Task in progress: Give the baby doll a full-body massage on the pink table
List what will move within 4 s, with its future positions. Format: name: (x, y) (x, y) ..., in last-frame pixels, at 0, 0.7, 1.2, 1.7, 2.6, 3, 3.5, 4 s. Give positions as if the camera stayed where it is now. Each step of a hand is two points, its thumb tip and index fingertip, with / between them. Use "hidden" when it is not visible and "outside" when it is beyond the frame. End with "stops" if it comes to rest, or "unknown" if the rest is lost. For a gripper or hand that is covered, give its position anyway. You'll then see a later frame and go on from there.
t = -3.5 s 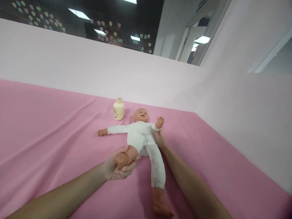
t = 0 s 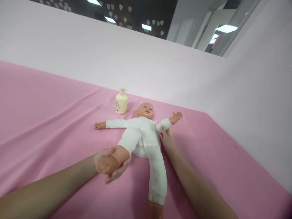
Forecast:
left hand: (114, 148)/(125, 166) (96, 210)/(117, 213) (123, 134)/(126, 149) (109, 178)/(117, 196) (116, 149)/(123, 171) (111, 153)/(120, 171) (115, 158)/(125, 174) (109, 140)/(112, 160)
right hand: (161, 127)/(161, 123) (165, 125)/(164, 124) (154, 133)/(153, 127) (164, 126)/(163, 124) (159, 128)/(159, 123) (160, 127)/(160, 124) (156, 129)/(156, 123) (158, 128)/(158, 124)

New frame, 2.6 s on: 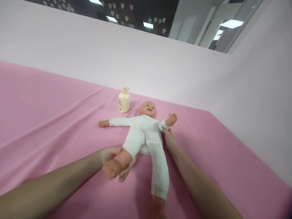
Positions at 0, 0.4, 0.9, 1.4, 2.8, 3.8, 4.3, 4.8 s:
left hand: (119, 146)/(127, 167) (115, 150)/(124, 167) (119, 154)/(128, 170) (113, 137)/(116, 156) (123, 150)/(134, 156) (119, 126)/(122, 132) (122, 132)/(127, 142) unknown
right hand: (161, 126)/(162, 122) (162, 125)/(162, 122) (159, 127)/(158, 122) (160, 126)/(160, 122) (156, 128)/(156, 122) (165, 124)/(163, 122) (157, 128)/(156, 122) (162, 125)/(161, 121)

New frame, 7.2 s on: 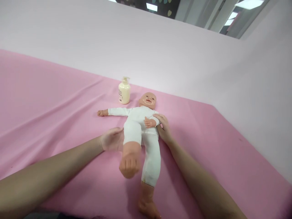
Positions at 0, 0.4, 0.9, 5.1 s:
left hand: (124, 128)/(135, 137) (122, 142)/(137, 146) (126, 127)/(143, 137) (132, 143)/(139, 141)
right hand: (157, 122)/(152, 116) (159, 122)/(154, 115) (159, 118)/(158, 112) (173, 113)/(181, 110)

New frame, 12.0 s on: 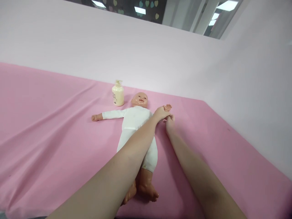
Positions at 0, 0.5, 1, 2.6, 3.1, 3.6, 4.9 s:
baby doll in white bodysuit: (136, 128) (137, 128) (137, 128) (137, 125) (139, 125) (144, 125) (141, 125)
left hand: (170, 115)/(170, 112) (172, 115)/(173, 114) (170, 122)/(171, 121) (169, 125)/(175, 117) (136, 117)/(137, 114) (139, 128)/(135, 114) (130, 123)/(117, 106)

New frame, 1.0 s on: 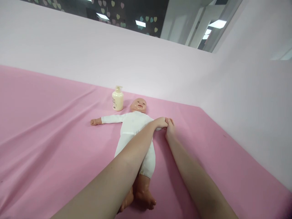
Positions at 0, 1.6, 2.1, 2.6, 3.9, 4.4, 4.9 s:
baby doll in white bodysuit: (136, 133) (136, 130) (138, 129) (142, 130) (139, 130) stops
left hand: (168, 127)/(169, 126) (167, 131)/(173, 123) (135, 122)/(136, 119) (137, 133)/(134, 119) (128, 128)/(116, 110) (128, 127)/(114, 109) unknown
right hand: (167, 117)/(167, 119) (168, 121)/(168, 120) (170, 122)/(172, 118) (163, 116)/(165, 110) (130, 125)/(134, 117) stops

